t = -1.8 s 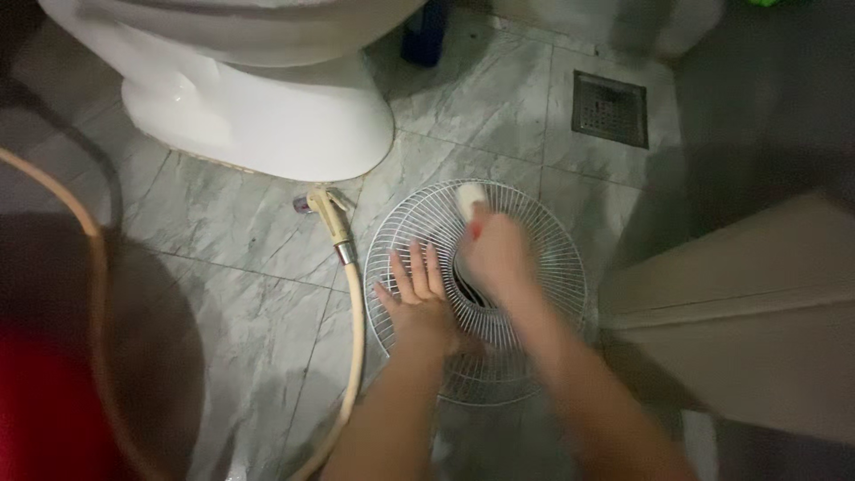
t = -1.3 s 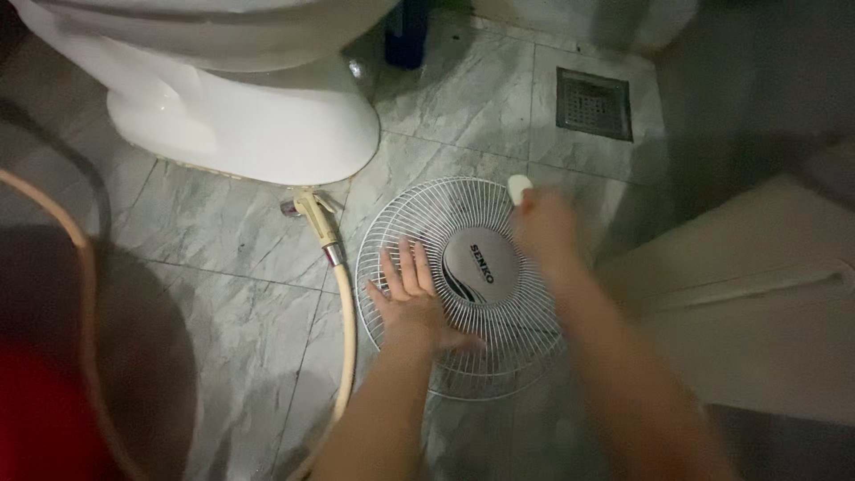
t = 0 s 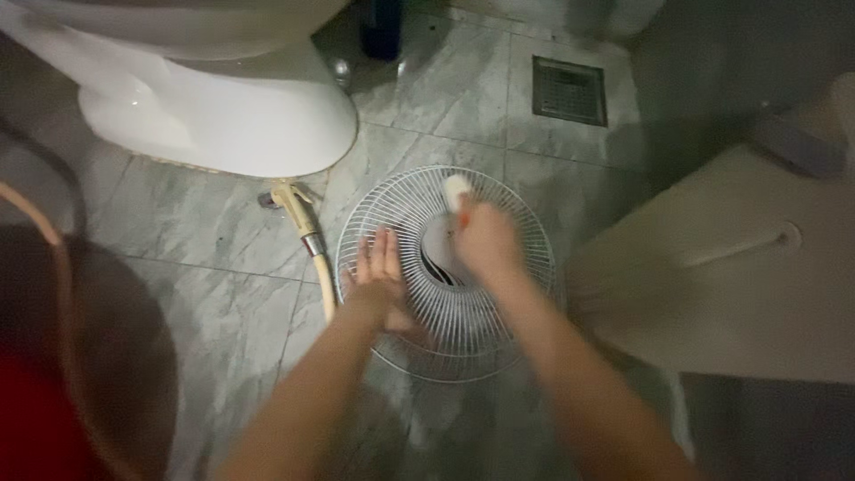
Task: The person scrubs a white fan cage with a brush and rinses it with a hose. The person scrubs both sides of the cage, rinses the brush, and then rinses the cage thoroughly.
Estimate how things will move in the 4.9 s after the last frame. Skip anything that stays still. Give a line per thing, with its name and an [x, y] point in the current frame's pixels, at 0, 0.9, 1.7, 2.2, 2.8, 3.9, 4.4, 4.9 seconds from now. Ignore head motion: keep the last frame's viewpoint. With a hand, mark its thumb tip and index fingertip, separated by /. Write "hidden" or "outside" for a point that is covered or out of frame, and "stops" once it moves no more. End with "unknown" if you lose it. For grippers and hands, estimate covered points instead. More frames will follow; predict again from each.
white and orange scrub brush: [462, 211] [545, 388] [549, 393] [475, 288] [462, 310] [472, 306] [514, 334] [515, 334]
beige hose with spray nozzle: [297, 211] [297, 211] [331, 211] [379, 262] [427, 309] [422, 334] [432, 296] [430, 289]
left hand: [417, 334]/[388, 228] [326, 259]/[292, 257] [341, 200]/[329, 233] [400, 242]/[386, 274] [417, 261]/[432, 329] [415, 296]/[426, 351] [418, 265]/[434, 327] [415, 250]/[433, 316]
right hand: [456, 214]/[463, 214] [556, 370]/[533, 385] [562, 381]/[535, 380] [486, 280]/[453, 282] [471, 292]/[445, 302] [484, 290]/[455, 286] [543, 317]/[507, 319] [544, 315]/[507, 316]

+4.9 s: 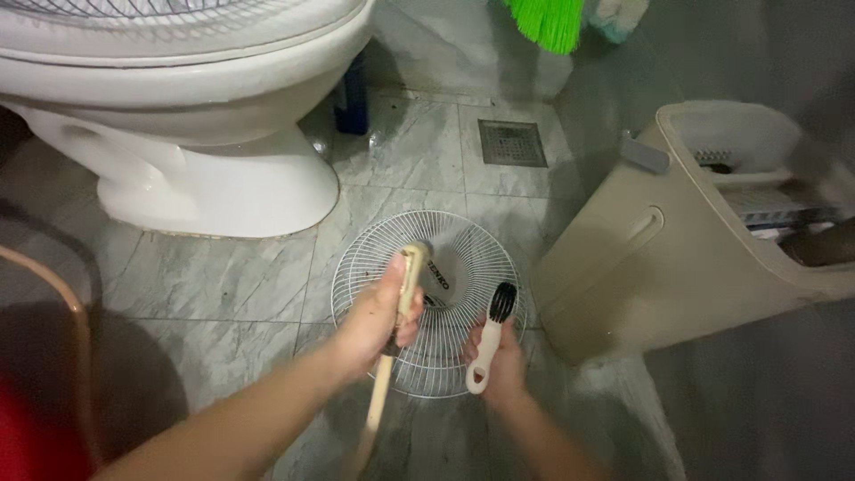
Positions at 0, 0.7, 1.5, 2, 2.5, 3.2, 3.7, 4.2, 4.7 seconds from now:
beige hose with spray nozzle: [407, 283] [366, 256] [418, 268] [425, 275] [437, 283] [452, 293] [454, 279] [468, 284] [458, 278]
left hand: [393, 257]/[414, 309] [345, 231]/[375, 277] [402, 241]/[421, 292] [409, 246]/[422, 301] [424, 259]/[435, 312] [441, 265]/[445, 319] [443, 254]/[447, 308] [459, 262]/[457, 312] [445, 256]/[452, 305]

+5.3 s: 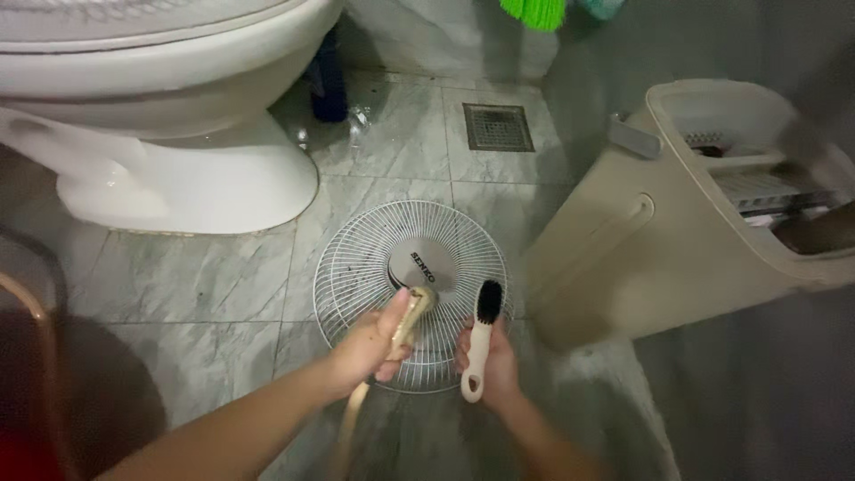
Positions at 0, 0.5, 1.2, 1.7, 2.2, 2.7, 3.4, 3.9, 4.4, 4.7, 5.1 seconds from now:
white and orange scrub brush: [481, 339] [482, 341] [483, 340] [482, 340] [481, 339] [517, 336] [534, 399] [527, 420] [523, 459] [529, 430] [500, 393]
beige hose with spray nozzle: [410, 318] [319, 266] [300, 302] [280, 306] [303, 373] [385, 476] outside [500, 479] [466, 463] [499, 480] [477, 379]
left hand: [399, 291]/[405, 344] [294, 238]/[327, 287] [284, 274]/[306, 325] [258, 279]/[288, 324] [286, 347]/[311, 392] [396, 463]/[386, 472] outside outside [477, 465]/outside outside [483, 378]/[474, 406]
right hand: [500, 317]/[470, 328] [500, 317]/[470, 329] [502, 318]/[471, 331] [501, 317]/[471, 330] [500, 316]/[469, 327] [535, 322]/[510, 327] [535, 404]/[531, 408] [537, 398]/[522, 425] [541, 416]/[523, 434] [537, 403]/[515, 419] [509, 364]/[490, 361]

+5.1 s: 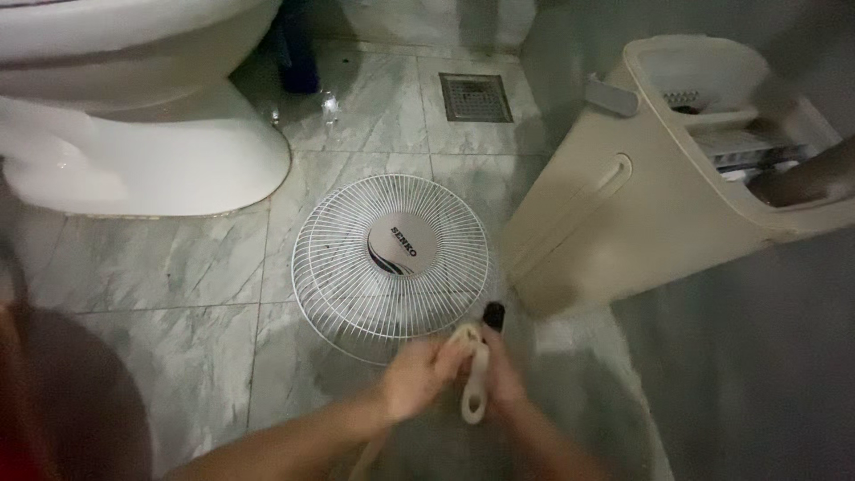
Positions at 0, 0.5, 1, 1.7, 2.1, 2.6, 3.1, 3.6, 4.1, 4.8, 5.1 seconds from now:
white wire fan cage: [402, 243] [402, 243] [402, 243] [402, 243] [402, 243] [402, 243] [402, 243] [402, 243] [375, 241] [417, 185] [414, 182]
white and orange scrub brush: [482, 361] [448, 315] [435, 304] [434, 308] [434, 309] [400, 270] [389, 266] [374, 270] [339, 265] [435, 219] [425, 219]
beige hose with spray nozzle: [457, 347] [326, 277] [189, 281] [191, 278] [192, 277] [164, 278] [82, 297] [100, 286] [129, 255] [253, 350] [368, 318]
left hand: [463, 346]/[456, 375] [341, 251]/[353, 291] [212, 254]/[259, 294] [217, 246]/[264, 290] [226, 249]/[267, 297] [232, 256]/[273, 299] [192, 283]/[242, 320] [190, 273]/[238, 311] [219, 279]/[260, 314] [311, 327]/[330, 341] [349, 337]/[342, 329]
right hand: [490, 332]/[472, 331] [437, 287]/[437, 305] [421, 285]/[421, 284] [418, 290]/[419, 280] [417, 291]/[418, 289] [395, 280]/[393, 246] [389, 289]/[386, 238] [369, 283]/[370, 250] [325, 281]/[343, 243] [430, 229]/[437, 200] [424, 230]/[433, 194]

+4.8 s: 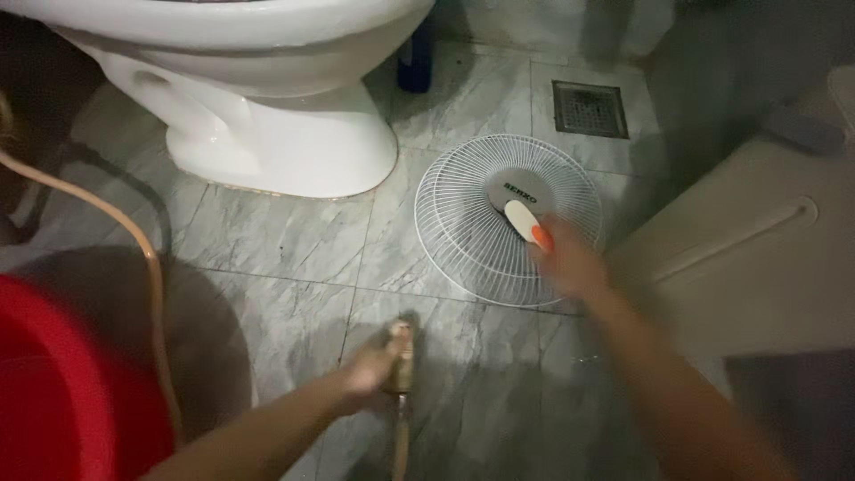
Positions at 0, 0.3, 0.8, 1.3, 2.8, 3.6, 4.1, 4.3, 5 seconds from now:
white wire fan cage: [518, 196] [518, 192] [517, 195] [516, 193] [510, 215] [503, 229] stops
white and orange scrub brush: [537, 235] [529, 234] [504, 261] [459, 295] [531, 303] [519, 374] [547, 355] [505, 357] [378, 331]
beige hose with spray nozzle: [401, 358] [521, 347] [521, 347] [521, 347] [521, 347] [521, 347] [521, 347] [521, 347] [540, 410]
left hand: [400, 325]/[411, 341] [430, 340]/[422, 330] [411, 262]/[450, 222] [406, 252]/[442, 228] [400, 275]/[416, 264] [392, 286]/[409, 265] [463, 365]/[476, 321] [506, 329]/[503, 326] [404, 322]/[400, 313]
right hand: [530, 245]/[541, 215] [527, 245]/[539, 209] [504, 271]/[494, 233] [460, 311]/[452, 280] [531, 318]/[520, 276] [531, 391]/[499, 359] [555, 385]/[530, 351] [517, 396]/[520, 348] [494, 386]/[491, 396]

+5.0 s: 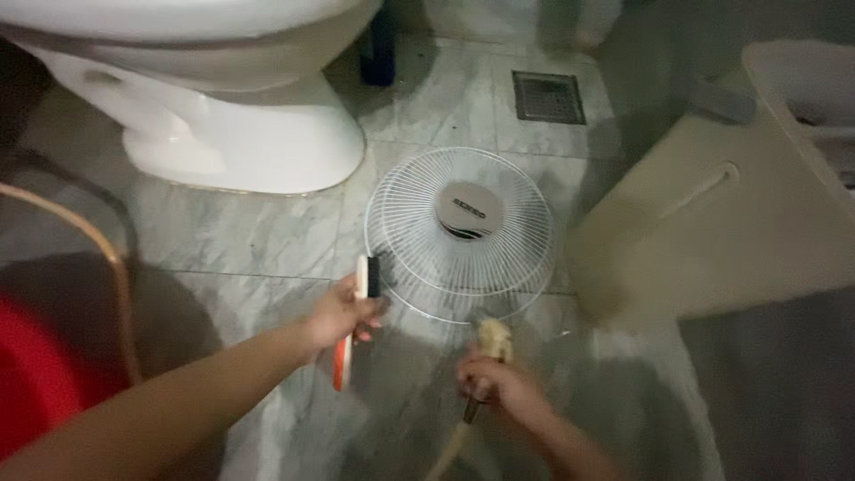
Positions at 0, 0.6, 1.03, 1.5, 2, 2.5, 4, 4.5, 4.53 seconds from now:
white and orange scrub brush: [355, 318] [331, 291] [315, 297] [315, 289] [311, 291] [283, 303] [329, 318] [365, 325] [365, 325]
beige hose with spray nozzle: [490, 357] [351, 379] [388, 341] [406, 325] [403, 335] [406, 325] [430, 299] [435, 293] [435, 293]
left hand: [380, 308]/[376, 300] [344, 289]/[339, 297] [334, 289]/[332, 284] [324, 287]/[329, 275] [321, 300]/[331, 285] [295, 298]/[309, 299] [328, 326]/[339, 315] [362, 337]/[376, 331] [362, 337]/[376, 333]
right hand: [467, 362]/[465, 372] [359, 376]/[352, 385] [407, 331]/[394, 362] [429, 313]/[406, 347] [429, 315]/[409, 363] [432, 308]/[409, 356] [394, 308]/[410, 303] [401, 309]/[405, 302] [402, 308]/[406, 301]

